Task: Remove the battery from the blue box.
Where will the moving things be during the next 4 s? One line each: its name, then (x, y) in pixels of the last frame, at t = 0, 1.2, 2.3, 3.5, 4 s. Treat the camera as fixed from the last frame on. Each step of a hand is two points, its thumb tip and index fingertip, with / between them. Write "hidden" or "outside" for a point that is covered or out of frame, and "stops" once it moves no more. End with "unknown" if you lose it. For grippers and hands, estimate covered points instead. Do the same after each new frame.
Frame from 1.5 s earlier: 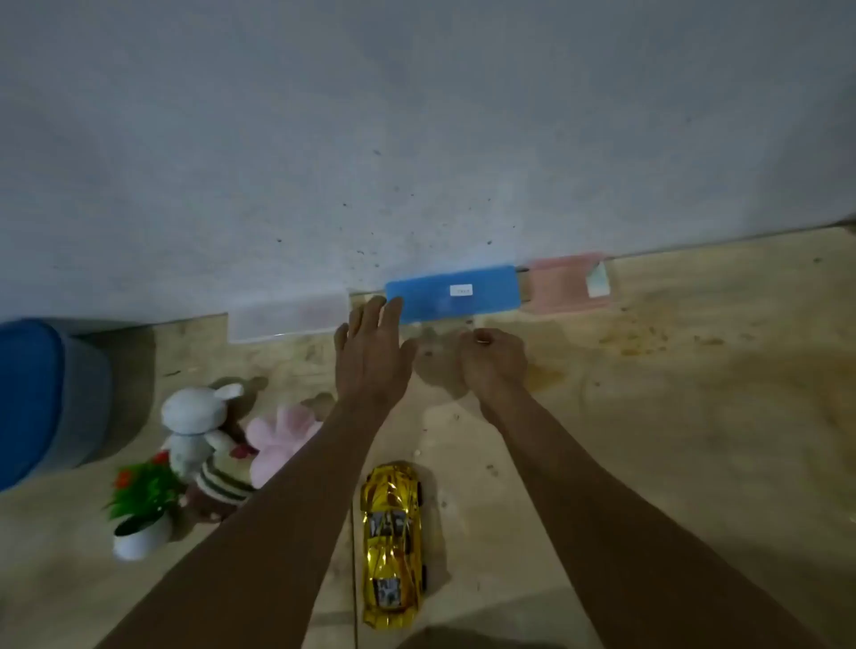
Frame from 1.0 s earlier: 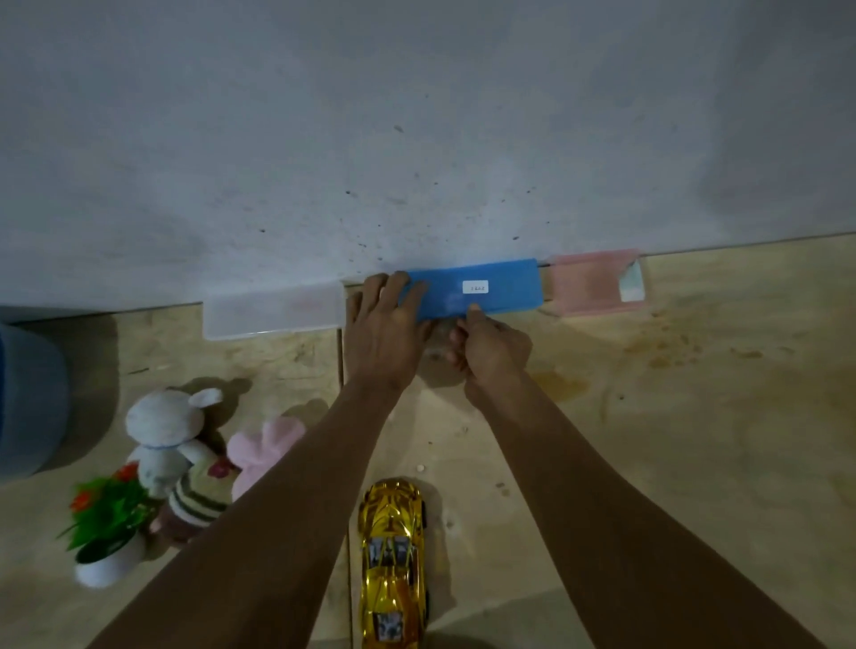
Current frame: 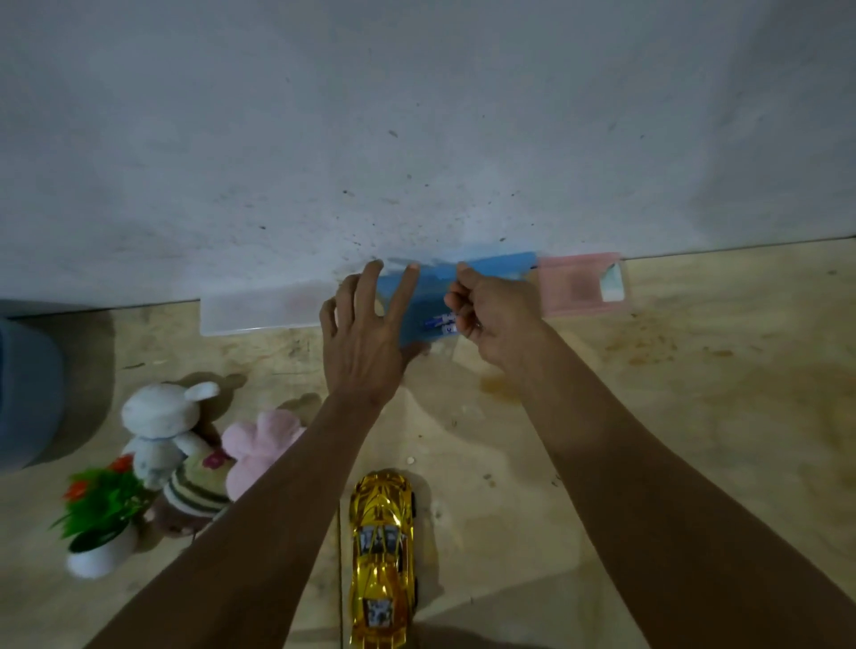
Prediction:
bunch of three blue batteries: (441, 324) (416, 335) (435, 330) (479, 372) (500, 389)
right hand: (457, 267)/(455, 283) (426, 329)/(454, 327) (436, 322)/(443, 326) (477, 376)/(483, 356) (509, 298)/(525, 256)

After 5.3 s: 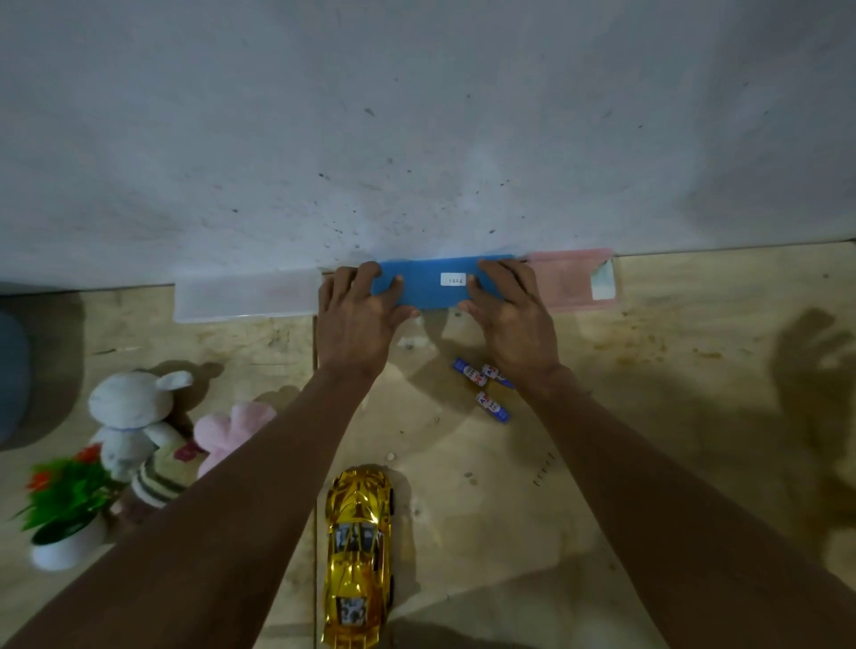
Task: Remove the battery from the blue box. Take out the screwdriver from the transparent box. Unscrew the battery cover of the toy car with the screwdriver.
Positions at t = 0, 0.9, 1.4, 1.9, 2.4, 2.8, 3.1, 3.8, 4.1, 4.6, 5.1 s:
red and clear screwdriver: hidden hidden hidden (208, 308) (208, 308) (217, 318) (222, 318) (313, 390) (406, 488) (507, 598) (546, 610)
gold toy car: (358, 557) (358, 557) (358, 557) (358, 557) (358, 557) (358, 557) (358, 557) (358, 557) (358, 557) (362, 544) (386, 568)
left hand: (406, 310)/(385, 288) (196, 333)/(189, 287) (205, 324)/(195, 286) (184, 333)/(179, 275) (195, 340)/(164, 266) (192, 342)/(164, 263) (196, 342)/(167, 263) (202, 349)/(155, 266) (286, 443)/(253, 375) (395, 586)/(398, 521) (462, 628)/(414, 532)
right hand: (471, 303)/(482, 282) (243, 322)/(252, 339) (240, 304)/(236, 325) (213, 285)/(214, 310) (220, 265)/(227, 276) (239, 305)/(233, 303) (226, 307)/(246, 307) (332, 339)/(342, 297) (430, 425)/(433, 394) (518, 525)/(517, 492) (559, 520)/(559, 479)

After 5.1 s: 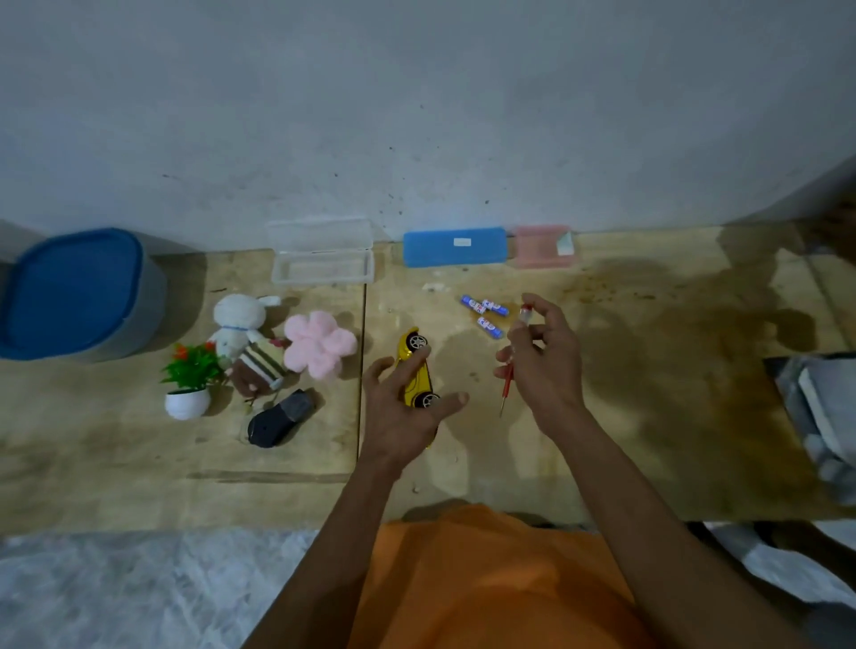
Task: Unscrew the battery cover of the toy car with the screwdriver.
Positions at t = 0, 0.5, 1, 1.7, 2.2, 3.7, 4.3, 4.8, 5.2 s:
red and clear screwdriver: (514, 359) (511, 269) (520, 265) (518, 250) (518, 253) (491, 249) (497, 245) (476, 313) (474, 318)
gold toy car: (417, 373) (448, 347) (462, 348) (460, 343) (461, 341) (457, 343) (456, 346) (450, 353) (453, 359)
left hand: (465, 400)/(436, 348) (451, 347)/(442, 292) (450, 346)/(452, 289) (461, 327)/(442, 267) (465, 327)/(442, 264) (491, 379)/(447, 266) (490, 387)/(444, 268) (482, 396)/(437, 275) (480, 403)/(440, 282)
right hand: (521, 318)/(521, 296) (509, 236)/(510, 235) (510, 248)/(535, 223) (504, 250)/(559, 173) (505, 252)/(558, 177) (482, 248)/(503, 172) (488, 241)/(507, 163) (450, 319)/(432, 307) (448, 337)/(437, 319)

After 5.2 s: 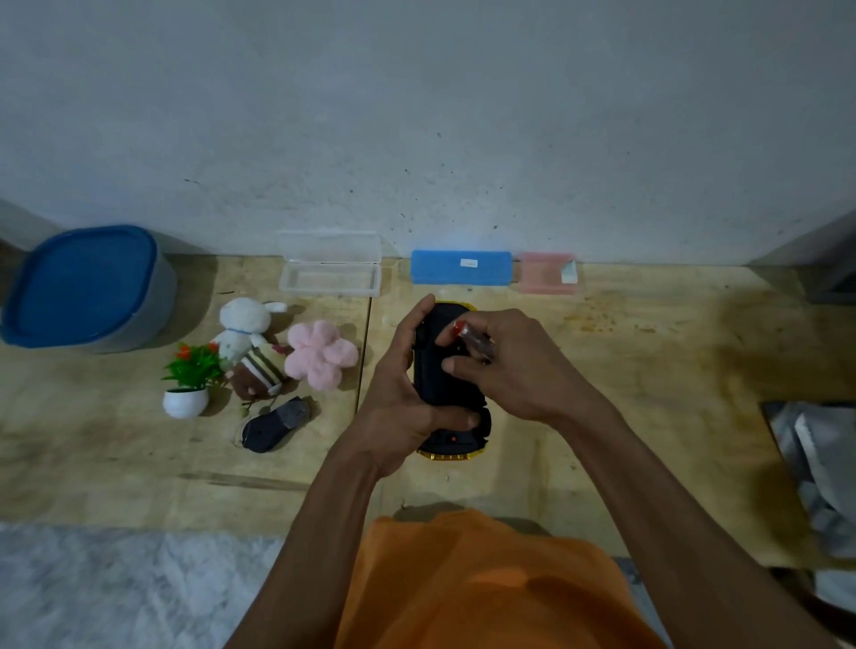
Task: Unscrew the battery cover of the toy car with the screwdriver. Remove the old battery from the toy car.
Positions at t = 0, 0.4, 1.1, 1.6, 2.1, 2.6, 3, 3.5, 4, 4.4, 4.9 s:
red and clear screwdriver: (475, 341) (473, 347) (457, 343) (437, 376) (440, 381) (469, 449) (474, 451) (490, 465) stops
gold toy car: (451, 380) (446, 390) (404, 399) (338, 399) (331, 402) (376, 416) (394, 429) (430, 404) (441, 393) (445, 394) (448, 396)
black battery cover: (444, 377) (440, 386) (419, 379) (429, 408) stops
blue AA battery: hidden hidden (387, 384) (336, 385) (329, 388) (375, 401) (392, 413) (425, 389) (436, 379) (443, 374) (484, 376)
blue AA battery: hidden hidden (400, 398) (336, 397) (330, 399) (375, 414) (393, 425) (428, 404) (439, 392) stops
blue AA battery: hidden hidden (401, 411) (337, 409) (331, 412) (375, 426) (394, 439) (430, 417) (440, 405) stops
left hand: (474, 425)/(444, 303) (469, 432)/(440, 315) (428, 442)/(397, 330) (359, 439)/(332, 337) (350, 441)/(326, 342) (395, 458)/(370, 356) (414, 473)/(384, 367) (458, 451)/(416, 342) (467, 437)/(431, 329) (466, 436)/(436, 332) (465, 450)/(436, 329)
right hand: (448, 358)/(438, 339) (444, 366)/(441, 353) (434, 354)/(433, 353) (434, 393)/(437, 392) (438, 386)/(445, 396) (485, 414)/(481, 422) (480, 416)/(484, 424) (456, 385)/(446, 379) (469, 379)/(456, 368) (446, 372)/(450, 367) (451, 370)/(442, 374)

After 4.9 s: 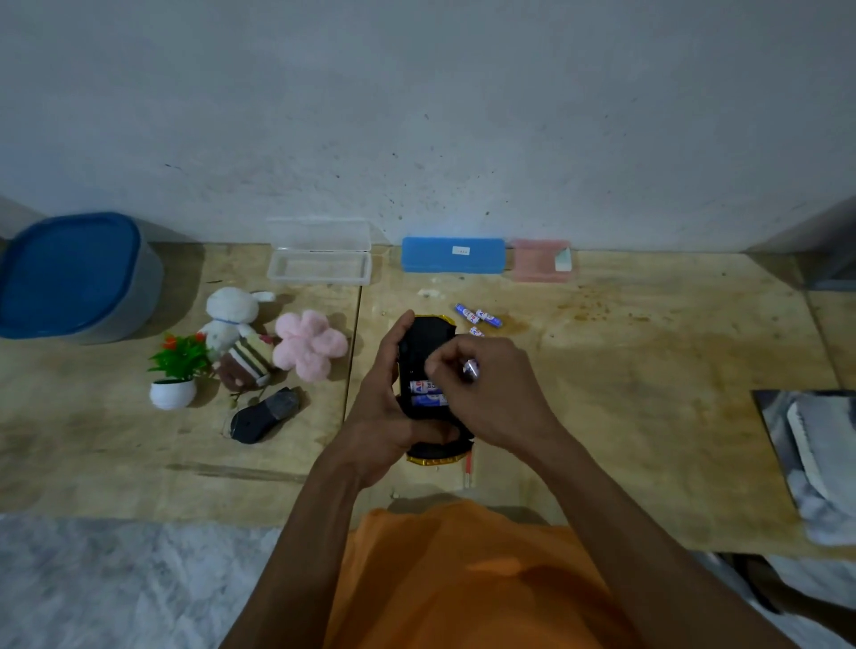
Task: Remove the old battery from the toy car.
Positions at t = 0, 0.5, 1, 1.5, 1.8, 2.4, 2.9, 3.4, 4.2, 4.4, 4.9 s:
gold toy car: (433, 388) (437, 391) (439, 392) (431, 386) (424, 374) (423, 378) (424, 385) (365, 406) (370, 416) stops
blue AA battery: (469, 368) (468, 370) (467, 372) (500, 389) (496, 388) (488, 387) (482, 386) (501, 392) (477, 452) (472, 462) (460, 479)
blue AA battery: (427, 387) (424, 388) (421, 390) (496, 365) hidden hidden hidden (500, 378) hidden hidden hidden
blue AA battery: (429, 400) (429, 400) (429, 399) (429, 398) (424, 388) (424, 388) (421, 389) (500, 364) hidden hidden hidden
left hand: (450, 443)/(421, 320) (449, 447)/(430, 323) (456, 449)/(432, 325) (449, 451)/(417, 316) (446, 437)/(405, 305) (447, 438)/(403, 313) (450, 444)/(407, 321) (385, 459)/(350, 349) (377, 475)/(359, 375) (372, 475)/(356, 368) (377, 457)/(362, 368)
right hand: (436, 362)/(426, 366) (421, 386)/(424, 391) (420, 392)/(423, 388) (473, 318)/(466, 347) (462, 384)/(444, 382) (467, 386)/(445, 385) (431, 376)/(436, 364) (490, 325)/(479, 345) (461, 380)/(458, 409) (462, 385)/(456, 415) (456, 402)/(448, 432)

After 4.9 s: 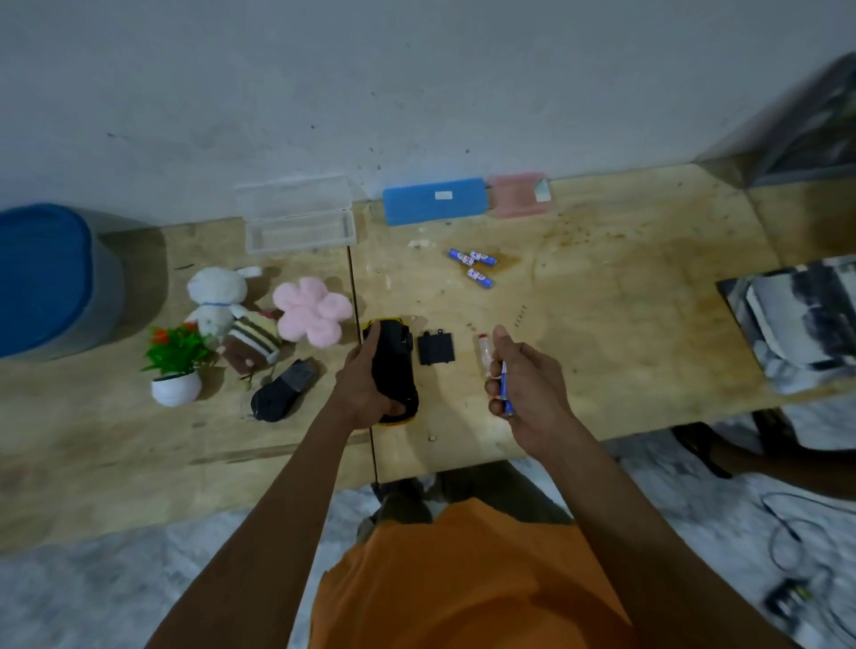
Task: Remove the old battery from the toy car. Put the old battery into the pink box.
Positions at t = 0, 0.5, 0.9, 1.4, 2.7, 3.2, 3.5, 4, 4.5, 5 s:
gold toy car: (392, 371) (348, 367) stops
blue AA battery: (507, 400) (518, 333) (525, 294) (531, 257) (530, 195) (519, 204) stops
pink plastic box: (520, 194) (520, 194) (520, 194) (522, 190) (528, 175) (530, 180) stops
left hand: (416, 402)/(376, 325) (446, 304)/(406, 263) (516, 223)/(501, 196) (507, 211)/(496, 188) (516, 200)/(504, 148) (505, 194)/(506, 150) (529, 200)/(504, 181) (523, 204)/(505, 191) (511, 204)/(509, 190) (440, 277)/(420, 256)
right hand: (495, 329)/(491, 358) (559, 244)/(564, 262) (549, 209)/(545, 218) (529, 210)/(531, 212) (545, 174)/(546, 164) (567, 155)/(575, 141) (552, 196)/(549, 178) (545, 200)/(546, 190) (552, 208)/(544, 193) (486, 253)/(483, 240)

